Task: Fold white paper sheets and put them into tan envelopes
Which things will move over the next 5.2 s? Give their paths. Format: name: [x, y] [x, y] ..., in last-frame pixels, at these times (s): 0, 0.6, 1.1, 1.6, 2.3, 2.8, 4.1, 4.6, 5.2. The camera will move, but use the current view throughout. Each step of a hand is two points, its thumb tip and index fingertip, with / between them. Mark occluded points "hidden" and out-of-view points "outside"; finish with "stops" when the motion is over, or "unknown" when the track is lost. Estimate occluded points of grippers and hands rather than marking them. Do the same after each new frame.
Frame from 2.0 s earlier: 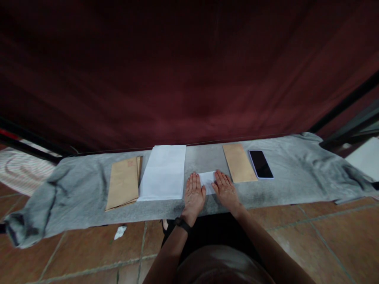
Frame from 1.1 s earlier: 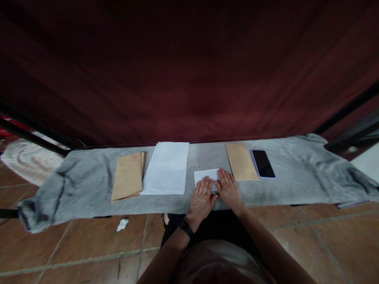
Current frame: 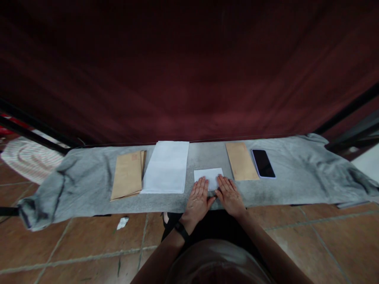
left hand: [213, 197]/[209, 182] [206, 199]/[200, 184] [209, 204]/[210, 189] [205, 206]/[203, 190] [206, 197]/[208, 184] [203, 196]/[202, 182] [202, 191]/[200, 179] [210, 188]/[210, 176] [203, 187]/[200, 174]
right hand: [217, 191]/[217, 178] [221, 192]/[223, 179] [214, 202]/[211, 188] [223, 200]/[221, 187] [211, 195]/[208, 184] [220, 195]/[219, 182] [220, 190]/[219, 178] [212, 186]/[210, 176] [217, 186]/[218, 174]

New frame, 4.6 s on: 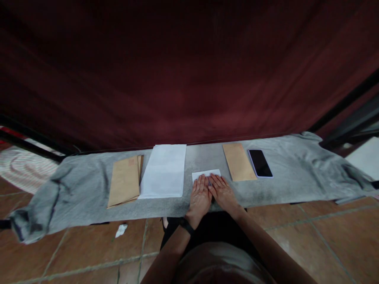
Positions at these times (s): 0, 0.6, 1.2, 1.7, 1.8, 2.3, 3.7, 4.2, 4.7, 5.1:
left hand: [208, 191]/[207, 178] [201, 189]/[198, 177] [209, 188]/[206, 175] [206, 188]/[205, 176] [205, 188]/[205, 176] [207, 188]/[204, 176] [204, 189]/[199, 175] [204, 189]/[199, 176] [202, 193]/[201, 180] [209, 207]/[204, 189]
right hand: [210, 188]/[208, 178] [215, 188]/[216, 176] [215, 188]/[216, 176] [209, 185]/[207, 176] [207, 185]/[205, 176] [210, 185]/[209, 175] [211, 183]/[214, 172] [213, 183]/[215, 172] [215, 186]/[215, 174] [211, 200]/[208, 186]

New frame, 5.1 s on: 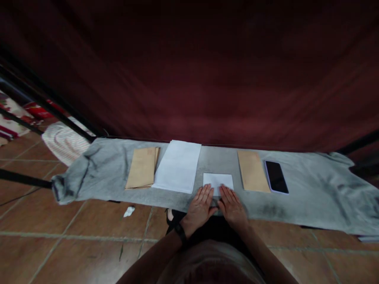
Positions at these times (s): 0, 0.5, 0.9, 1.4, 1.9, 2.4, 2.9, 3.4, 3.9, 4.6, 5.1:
tan envelope: [142, 167] [142, 167] [142, 167] [142, 167] [142, 167] [142, 167] [142, 167] [142, 167] [142, 167] [135, 172] [184, 168]
left hand: [216, 209]/[214, 191] [215, 214]/[210, 193] [214, 214]/[209, 193] [205, 202]/[210, 192] [207, 192]/[206, 180] [207, 194]/[208, 183] [207, 195]/[214, 185] [211, 199]/[221, 187] [193, 183]/[190, 170] [133, 180]/[115, 176] [186, 179]/[183, 182]
right hand: [219, 203]/[219, 189] [225, 207]/[224, 193] [216, 206]/[214, 191] [221, 201]/[221, 188] [224, 195]/[225, 184] [224, 196]/[225, 185] [224, 195]/[229, 183] [229, 188]/[236, 175] [232, 188]/[233, 184] [233, 189]/[233, 186] [226, 191]/[236, 178]

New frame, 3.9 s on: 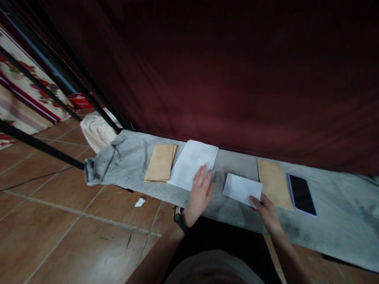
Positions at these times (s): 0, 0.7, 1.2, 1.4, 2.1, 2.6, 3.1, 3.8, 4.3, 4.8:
tan envelope: [160, 163] [155, 165] [203, 167] [226, 173] [209, 192] [212, 194] stops
left hand: [211, 184]/[210, 171] [153, 172]/[138, 165] [205, 179]/[201, 181] [224, 186]/[221, 187] [226, 221]/[237, 194] [223, 220]/[235, 192] [223, 219]/[234, 192] [224, 217]/[231, 186] [224, 219]/[233, 189] [225, 219]/[236, 191]
right hand: [251, 197]/[251, 192] [251, 198]/[250, 195] [245, 199]/[256, 187] [242, 199]/[237, 191] [232, 206]/[227, 202] [232, 206]/[227, 202] [234, 208]/[230, 200] [241, 204]/[238, 200] [235, 203]/[232, 199] [235, 200]/[233, 197]

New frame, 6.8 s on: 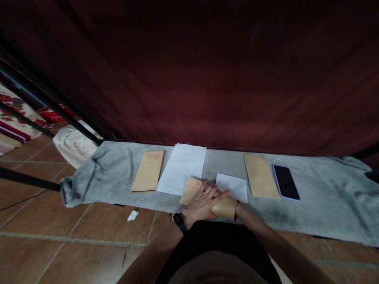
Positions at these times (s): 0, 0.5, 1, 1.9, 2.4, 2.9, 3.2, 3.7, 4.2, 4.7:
tan envelope: [209, 200] [215, 202] [213, 200] [196, 195] [195, 194] [197, 196] [205, 196] [211, 198] stops
left hand: [217, 216]/[229, 192] [208, 216]/[221, 191] [208, 214]/[217, 188] [192, 206]/[194, 183] [192, 206]/[193, 183] [194, 206]/[197, 184] [201, 207]/[205, 184] [205, 209]/[212, 185] stops
right hand: [207, 207]/[204, 196] [208, 196]/[206, 193] [230, 202]/[228, 202] [242, 192]/[242, 190] [250, 194]/[247, 196] [249, 194]/[249, 200] [241, 195]/[240, 201] [233, 199]/[229, 203] [234, 198]/[229, 201] [237, 198]/[232, 199]

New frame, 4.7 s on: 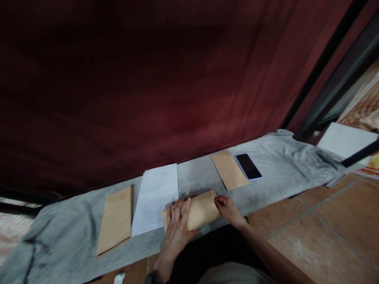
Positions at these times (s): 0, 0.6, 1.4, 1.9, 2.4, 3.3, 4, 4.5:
tan envelope: [192, 213] [193, 212] [197, 191] [199, 189] stops
left hand: [191, 227]/[189, 200] [191, 226]/[189, 200] [196, 210]/[182, 199] [211, 210]/[205, 204] [201, 208]/[195, 197] [211, 208]/[213, 194] [220, 225]/[213, 207] [220, 225]/[214, 203]
right hand: [215, 201]/[212, 205] [216, 202]/[216, 204] [217, 199]/[217, 197] [214, 203]/[215, 201] [216, 199]/[220, 199] [214, 211]/[207, 202] [200, 204]/[193, 200] [193, 186]/[188, 180]

